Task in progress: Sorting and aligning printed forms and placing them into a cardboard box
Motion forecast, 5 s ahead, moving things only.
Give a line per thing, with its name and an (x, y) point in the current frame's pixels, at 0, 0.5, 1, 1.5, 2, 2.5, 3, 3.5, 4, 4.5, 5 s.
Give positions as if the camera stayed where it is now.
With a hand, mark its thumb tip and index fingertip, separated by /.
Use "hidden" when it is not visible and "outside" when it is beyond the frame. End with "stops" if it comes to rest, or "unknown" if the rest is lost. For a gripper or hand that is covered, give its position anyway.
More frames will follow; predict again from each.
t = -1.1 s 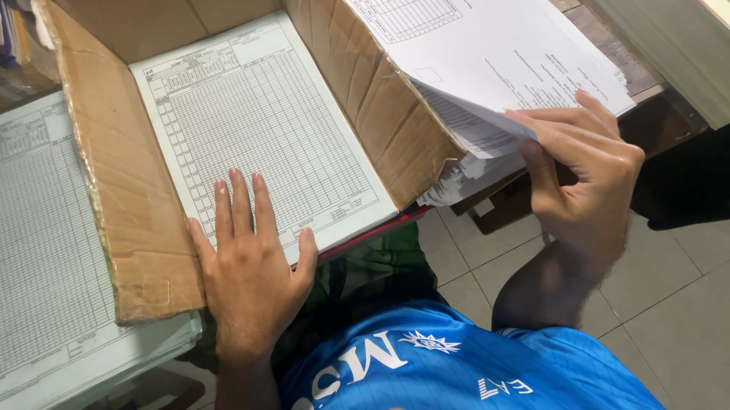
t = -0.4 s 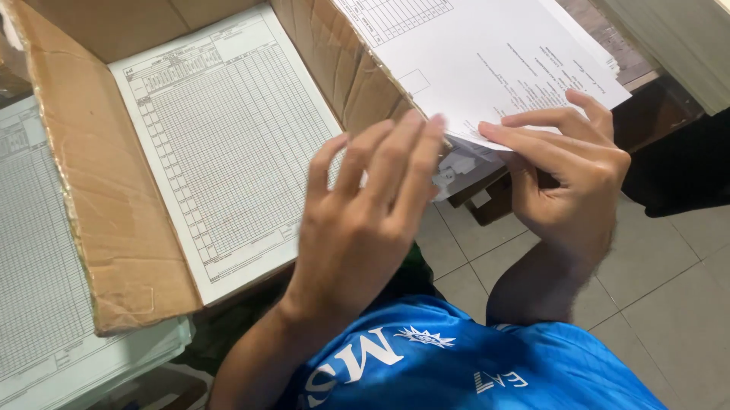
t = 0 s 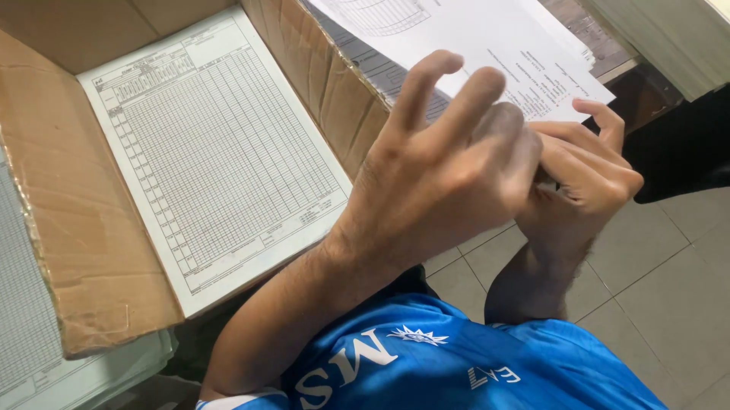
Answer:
white printed form with a small table: (468, 46) (332, 118) (205, 193) (199, 169) (197, 167) (195, 165) (205, 156) (221, 152) (226, 151) (225, 147) (207, 142)
left hand: (504, 107)/(494, 142) (319, 265)/(337, 266) (230, 280)/(229, 272) (288, 268)/(236, 218) (285, 264)/(237, 216) (290, 282)/(234, 216) (260, 258)/(254, 232) (291, 260)/(273, 243) (290, 263)/(276, 244) (294, 264)/(280, 244) (268, 258)/(263, 242)
right hand: (512, 131)/(512, 162) (456, 171)/(467, 162) (303, 253)/(282, 251) (302, 239)/(268, 231) (295, 254)/(266, 233) (286, 274)/(246, 237) (279, 282)/(277, 247) (296, 246)/(284, 237) (294, 260)/(285, 243) (294, 249)/(279, 246) (277, 287)/(272, 248)

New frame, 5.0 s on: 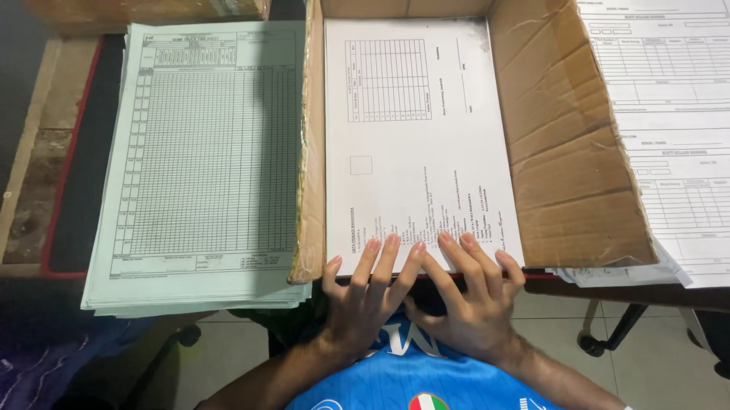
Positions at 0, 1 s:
left hand: (406, 258)/(418, 246) (452, 329)/(448, 316)
right hand: (406, 289)/(422, 255) (428, 242)/(413, 189)

